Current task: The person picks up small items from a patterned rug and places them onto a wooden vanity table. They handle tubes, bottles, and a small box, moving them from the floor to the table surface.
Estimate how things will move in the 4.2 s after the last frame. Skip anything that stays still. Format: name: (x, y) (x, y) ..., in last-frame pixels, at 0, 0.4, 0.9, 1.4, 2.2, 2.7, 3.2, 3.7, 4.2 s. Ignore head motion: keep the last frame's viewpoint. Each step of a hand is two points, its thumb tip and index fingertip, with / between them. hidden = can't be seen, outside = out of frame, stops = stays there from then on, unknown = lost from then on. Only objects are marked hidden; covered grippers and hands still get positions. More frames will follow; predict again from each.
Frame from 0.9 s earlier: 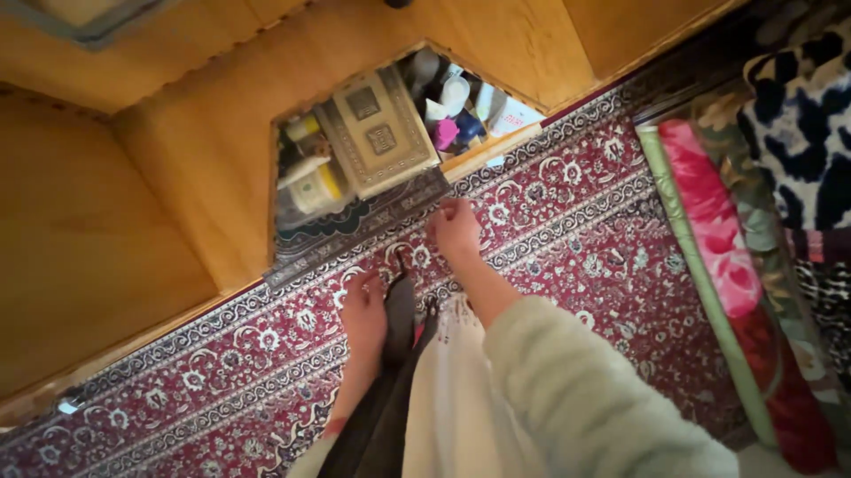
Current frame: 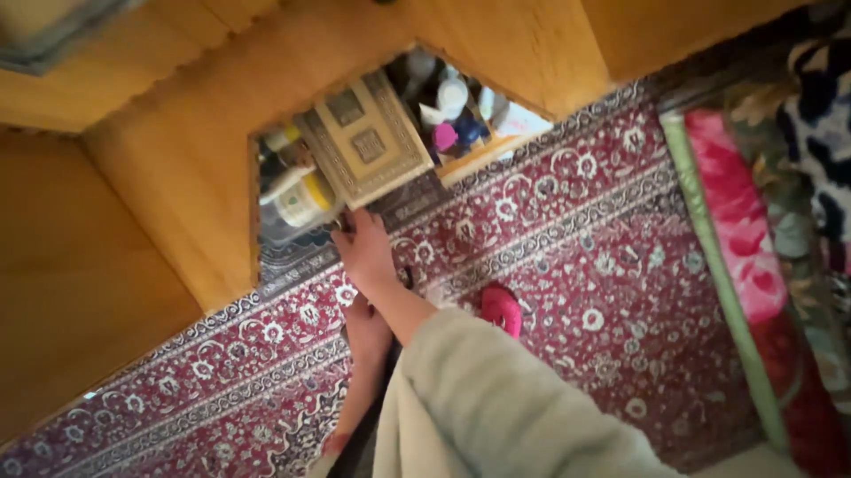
dark gray pouch: (439, 298) (459, 291) (451, 234) (467, 308) outside outside outside (515, 418) (518, 406)
small white scrap: (504, 155) (504, 155) hidden hidden hidden hidden outside (461, 407) (467, 399)
black bottle: outside outside outside outside outside outside outside outside (407, 38)
left hand: (380, 299)/(377, 291) (445, 271)/(448, 268) (480, 215)/(480, 213) (481, 293)/(486, 279) outside outside outside (467, 407)/(457, 392) (476, 398)/(471, 387)
right hand: (332, 239)/(344, 221) (512, 205)/(513, 190) (489, 177)/(492, 159) (507, 224)/(501, 213) (500, 384)/(489, 343) outside outside outside (406, 18)/outside

